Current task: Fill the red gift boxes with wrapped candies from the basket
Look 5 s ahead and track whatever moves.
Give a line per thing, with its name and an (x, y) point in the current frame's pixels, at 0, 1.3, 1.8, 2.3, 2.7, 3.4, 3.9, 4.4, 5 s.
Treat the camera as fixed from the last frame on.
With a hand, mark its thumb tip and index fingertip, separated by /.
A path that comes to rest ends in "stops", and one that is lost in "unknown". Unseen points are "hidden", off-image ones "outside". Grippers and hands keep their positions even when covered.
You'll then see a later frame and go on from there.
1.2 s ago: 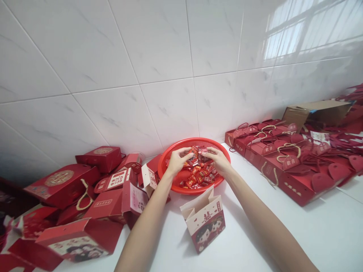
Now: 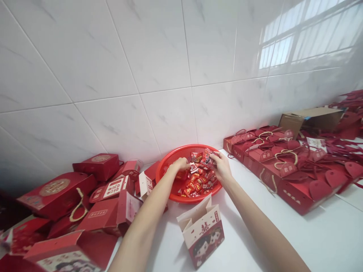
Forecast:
left hand: (191, 169)/(190, 170) (204, 168)/(205, 166) (198, 165)/(198, 162) unknown
right hand: (209, 155)/(212, 154) (212, 156)/(215, 153) (214, 155)/(216, 152) (213, 155)/(216, 152) (214, 155)/(217, 151) (216, 154)/(219, 151) (216, 155)/(219, 151) (215, 155)/(218, 151) (209, 157)/(210, 153)

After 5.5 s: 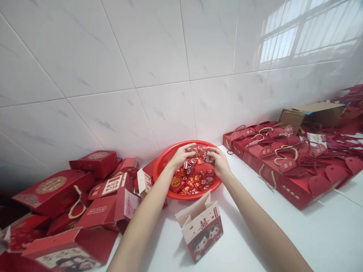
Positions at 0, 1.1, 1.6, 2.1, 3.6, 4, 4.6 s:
handful of red wrapped candies: (205, 155) (209, 156) (208, 156) (208, 156) (196, 171) (195, 173) (206, 175)
left hand: (197, 154)/(198, 146) (207, 179)/(211, 177) (203, 156)/(203, 157) (201, 162)/(203, 163) (187, 171)/(179, 158) (184, 177)/(179, 163) (192, 211)/(191, 212)
right hand: (207, 153)/(208, 149) (211, 152)/(212, 150) (210, 152)/(212, 150) (209, 152)/(210, 150) (196, 169)/(202, 161) (197, 164)/(203, 156) (199, 174)/(205, 165)

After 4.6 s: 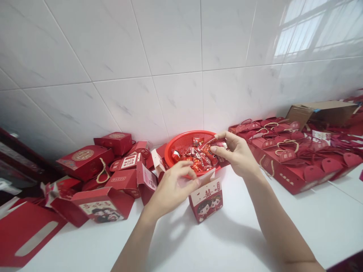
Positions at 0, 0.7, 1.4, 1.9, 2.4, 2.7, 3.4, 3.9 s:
cream and red gift box with cartoon couple: (205, 198) (209, 197) (210, 197) (210, 198) (228, 202) (234, 203) outside outside
handful of red wrapped candies: (214, 150) (204, 165) hidden hidden hidden hidden hidden hidden
left hand: (200, 179)/(199, 180) (205, 194)/(209, 172) (205, 193)/(210, 170) (204, 190)/(207, 172) (218, 189)/(219, 175) (226, 191)/(227, 190) (229, 214)/(229, 216) (232, 222)/(235, 226)
right hand: (210, 147)/(214, 142) (206, 166)/(203, 164) (205, 172)/(198, 173) (208, 165)/(203, 163) (245, 194)/(234, 178) (248, 188)/(238, 178) outside outside

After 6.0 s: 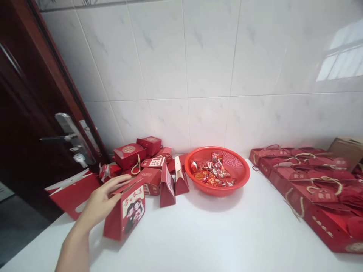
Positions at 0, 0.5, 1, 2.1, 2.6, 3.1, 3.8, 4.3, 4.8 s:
red gift box with wedding couple picture: (127, 210) (199, 205) (220, 202) (214, 214) stops
handful of red and white wrapped candies: hidden hidden hidden hidden (229, 162) (221, 160) (221, 164) stops
left hand: (124, 191)/(131, 177) (188, 191)/(196, 178) (208, 184)/(209, 174) (215, 184)/(219, 183) (211, 183)/(214, 176) (220, 166)/(226, 153) (214, 164)/(216, 162) (210, 184)/(214, 181) (212, 166)/(213, 160)

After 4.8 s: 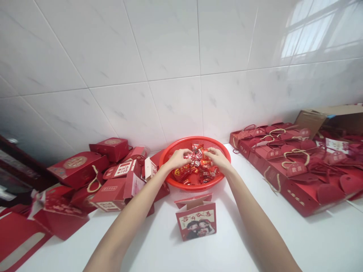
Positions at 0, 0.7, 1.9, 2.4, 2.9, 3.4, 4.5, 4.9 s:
handful of red and white wrapped candies: (202, 155) (207, 155) (210, 154) (209, 153) (210, 155) (209, 155) (205, 154) (202, 154)
left hand: (191, 161)/(193, 154) (200, 172)/(203, 168) (208, 171)/(212, 168) (196, 166)/(199, 163) (178, 162)/(187, 161) (191, 162)/(189, 158) (205, 154)/(200, 152) (203, 151)/(202, 149)
right hand: (200, 152)/(207, 154) (203, 148)/(208, 151) (207, 145)/(211, 149) (207, 147)/(210, 149) (207, 150)/(211, 151) (207, 151)/(209, 151) (202, 157)/(205, 151) (199, 153)/(199, 151)

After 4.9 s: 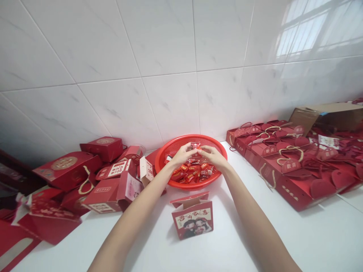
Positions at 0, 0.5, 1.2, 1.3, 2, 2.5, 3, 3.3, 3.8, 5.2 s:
handful of red and white wrapped candies: (199, 153) (210, 146) (209, 146) (209, 146) (206, 147) (213, 146) (213, 146) (212, 146) (212, 145) (209, 147)
left hand: (199, 150)/(199, 148) (192, 146)/(196, 145) (198, 147)/(196, 149) (199, 147)/(197, 148) (195, 145)/(194, 147) (198, 143)/(198, 143) (201, 148)/(200, 142) (188, 161)/(192, 159) (187, 173)/(190, 170) (197, 152)/(196, 149)
right hand: (196, 151)/(196, 150) (205, 142)/(209, 144) (204, 142)/(205, 143) (203, 143)/(204, 143) (203, 146)/(204, 144) (206, 141)/(209, 142) (209, 139)/(211, 140) (210, 138)/(211, 140) (209, 138)/(211, 140) (208, 139)/(206, 142)

